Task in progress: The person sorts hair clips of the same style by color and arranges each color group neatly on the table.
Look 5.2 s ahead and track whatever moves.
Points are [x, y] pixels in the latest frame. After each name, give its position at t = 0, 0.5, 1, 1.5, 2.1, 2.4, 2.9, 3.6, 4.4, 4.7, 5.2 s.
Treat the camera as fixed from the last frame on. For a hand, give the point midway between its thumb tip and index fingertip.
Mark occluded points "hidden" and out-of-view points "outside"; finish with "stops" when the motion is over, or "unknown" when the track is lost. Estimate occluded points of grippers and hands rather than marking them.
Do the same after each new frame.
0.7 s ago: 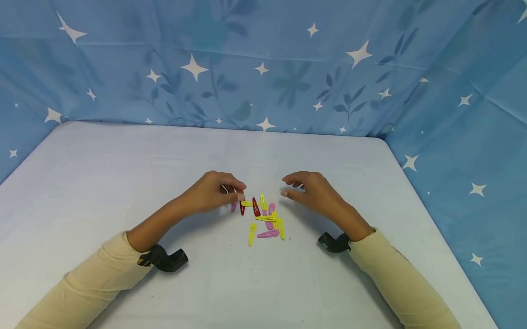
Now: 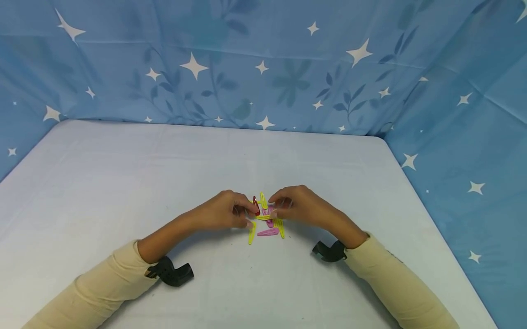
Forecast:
yellow hair clip: [252, 234] [252, 232] [248, 224] [240, 195] [237, 192] [234, 187] [239, 177] [241, 162] stops
yellow hair clip: [265, 218] [264, 217] [260, 219] [260, 218] [259, 206] [264, 197] [271, 185] [261, 170] [251, 160] stops
left hand: [257, 221] [259, 232] [257, 217] [248, 188] [246, 187] [242, 181] [245, 171] [246, 154] stops
right hand: [274, 211] [270, 216] [270, 216] [268, 218] [268, 207] [271, 195] [274, 179] [263, 163] [255, 154] stops

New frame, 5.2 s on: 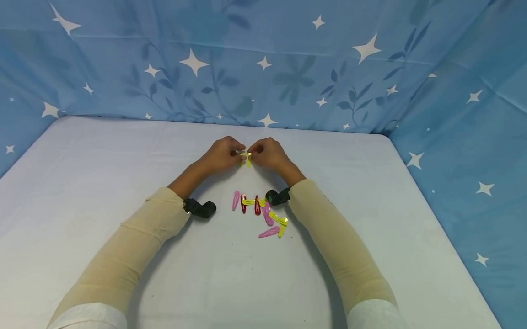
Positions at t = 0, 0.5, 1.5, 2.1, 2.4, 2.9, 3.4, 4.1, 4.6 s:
yellow hair clip: [263, 202] [263, 202] [263, 202] [263, 202] [263, 202] [262, 200] [264, 191] [270, 185] [265, 171]
right hand: [254, 153] [256, 155] [264, 187] [265, 200] [265, 202] [267, 202] [266, 193] [271, 182] [266, 166]

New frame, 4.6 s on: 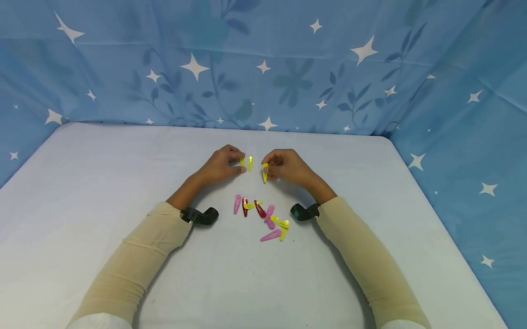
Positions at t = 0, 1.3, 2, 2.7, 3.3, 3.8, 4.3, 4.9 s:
yellow hair clip: [265, 173] [258, 163] stops
right hand: [267, 168] [261, 160] [263, 156] [260, 173] [254, 195] [252, 202] stops

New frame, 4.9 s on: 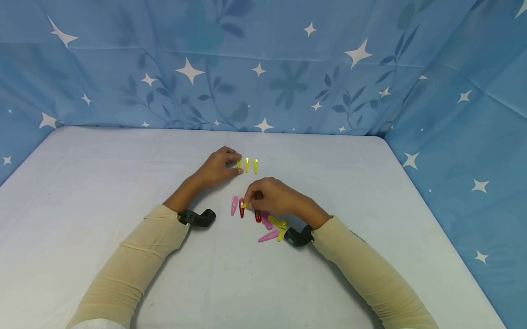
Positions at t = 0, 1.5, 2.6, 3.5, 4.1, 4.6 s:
yellow hair clip: [245, 206] [265, 176] [263, 164] stops
right hand: [251, 207] [267, 173] [266, 161] [268, 159] [272, 164] [276, 181]

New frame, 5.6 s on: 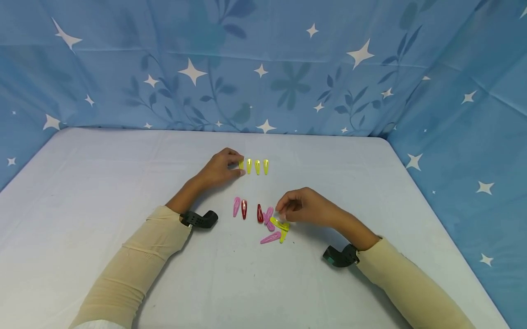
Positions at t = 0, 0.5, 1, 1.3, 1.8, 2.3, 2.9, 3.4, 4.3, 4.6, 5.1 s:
yellow hair clip: [280, 224] [277, 222] [276, 220] [277, 218] [281, 215] [284, 209] [285, 191] [279, 180] [271, 167] stops
right hand: [285, 216] [282, 223] [280, 222] [282, 221] [284, 217] [286, 207] [288, 188] [282, 176] [274, 162] stops

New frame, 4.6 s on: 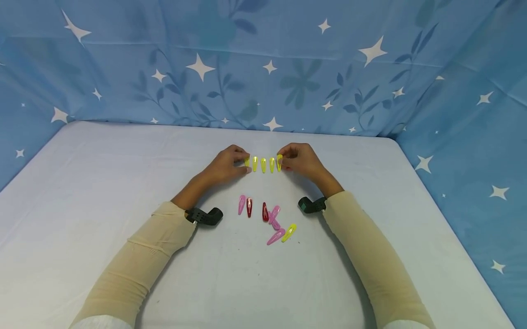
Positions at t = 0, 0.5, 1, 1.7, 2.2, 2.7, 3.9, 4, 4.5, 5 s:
yellow hair clip: [289, 232] [289, 232] [289, 232] [289, 232] [289, 232] [289, 232] [288, 232] [287, 233] [286, 222] [294, 198]
right hand: [283, 158] [283, 161] [285, 160] [292, 171] [294, 187] [296, 208] [294, 233] [294, 233] [294, 223] [296, 199]

